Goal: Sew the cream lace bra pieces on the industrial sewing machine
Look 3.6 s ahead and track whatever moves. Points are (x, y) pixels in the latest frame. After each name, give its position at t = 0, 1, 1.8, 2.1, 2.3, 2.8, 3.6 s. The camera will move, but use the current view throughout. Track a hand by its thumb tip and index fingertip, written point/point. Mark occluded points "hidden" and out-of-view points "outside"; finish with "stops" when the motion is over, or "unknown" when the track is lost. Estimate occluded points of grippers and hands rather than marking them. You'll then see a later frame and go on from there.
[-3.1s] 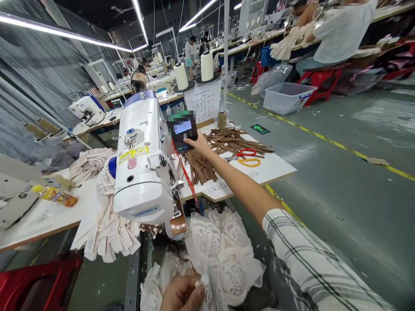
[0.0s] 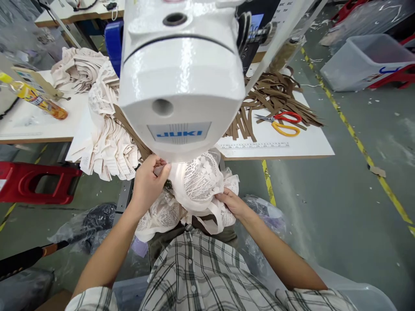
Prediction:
cream lace bra: (196, 183) (186, 176) (188, 175) (186, 175) (190, 176) (206, 177) (178, 174)
left hand: (167, 166)/(163, 169) (177, 163)/(173, 163) (170, 155)/(168, 155) (169, 157)/(165, 156) (171, 158)/(167, 158) (171, 178)/(172, 169) (169, 166)/(160, 171)
right hand: (215, 194)/(207, 195) (193, 167)/(198, 170) (200, 164)/(197, 154) (205, 175)/(197, 173) (212, 171)/(208, 168) (230, 173)/(228, 173) (187, 164)/(208, 168)

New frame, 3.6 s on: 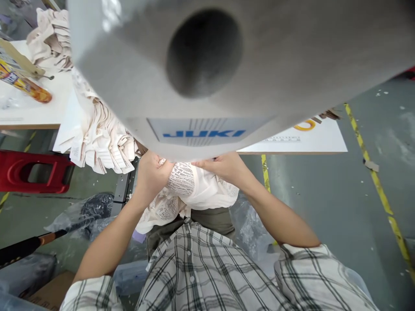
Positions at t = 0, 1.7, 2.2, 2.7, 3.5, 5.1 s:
cream lace bra: (185, 181) (206, 200) (211, 195) (211, 195) hidden hidden
cream lace bra: hidden (152, 211) (153, 215) (190, 249) (193, 197) (206, 185)
left hand: (170, 162)/(159, 168) (196, 207)/(199, 193) (142, 226)/(140, 238) (180, 222)/(183, 222) (184, 177)/(176, 184) (164, 167)/(163, 160)
right hand: (190, 161)/(214, 166) (255, 189)/(260, 189) (177, 215)/(176, 195) (204, 283)/(221, 275) (199, 179)/(196, 171) (232, 193)/(223, 197)

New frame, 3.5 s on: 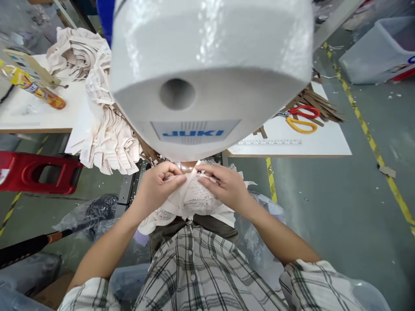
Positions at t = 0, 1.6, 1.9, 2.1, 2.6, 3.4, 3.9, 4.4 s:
cream lace bra: (193, 194) (204, 183) (203, 190) (211, 212) (192, 178) (189, 176) (195, 173) (212, 174)
left hand: (185, 177)/(177, 183) (167, 167)/(165, 161) (242, 260)/(239, 227) (205, 205)/(187, 212) (178, 160)/(171, 162) unknown
right hand: (199, 179)/(196, 171) (231, 193)/(223, 197) (226, 249)/(230, 256) (215, 209)/(218, 214) (199, 164)/(204, 169) (203, 161)/(204, 152) (222, 171)/(214, 166) (245, 165)/(240, 159)

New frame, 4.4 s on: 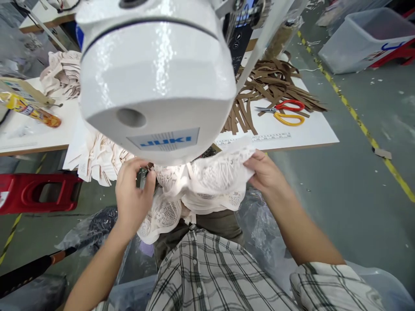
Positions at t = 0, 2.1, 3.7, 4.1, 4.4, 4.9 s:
cream lace bra: (204, 175) (200, 185) (226, 188) hidden hidden hidden
cream lace bra: hidden hidden (214, 238) (213, 227) (194, 196) (190, 184)
right hand: (235, 163)/(230, 158) (218, 171)/(217, 178) unknown

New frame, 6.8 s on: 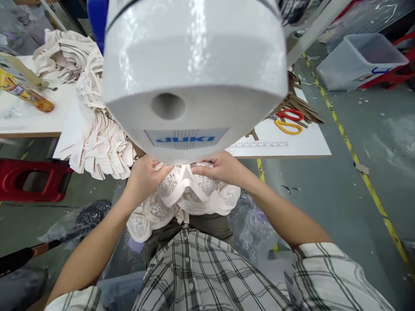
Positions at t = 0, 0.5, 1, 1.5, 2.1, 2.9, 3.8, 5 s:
cream lace bra: (186, 183) (185, 179) (186, 177) (192, 175) (198, 223) (179, 185) (188, 184) hidden
left hand: (171, 167)/(151, 175) (166, 166)/(158, 170) (164, 164)/(154, 170) (169, 162)/(152, 169) (200, 208)/(189, 207) (170, 165)/(154, 176) (173, 196)/(172, 182) unknown
right hand: (190, 169)/(198, 173) (190, 166)/(197, 164) (215, 160)/(198, 158) (217, 167)/(210, 165) (195, 206)/(192, 212) (187, 164)/(205, 171) (210, 177)/(214, 185) outside

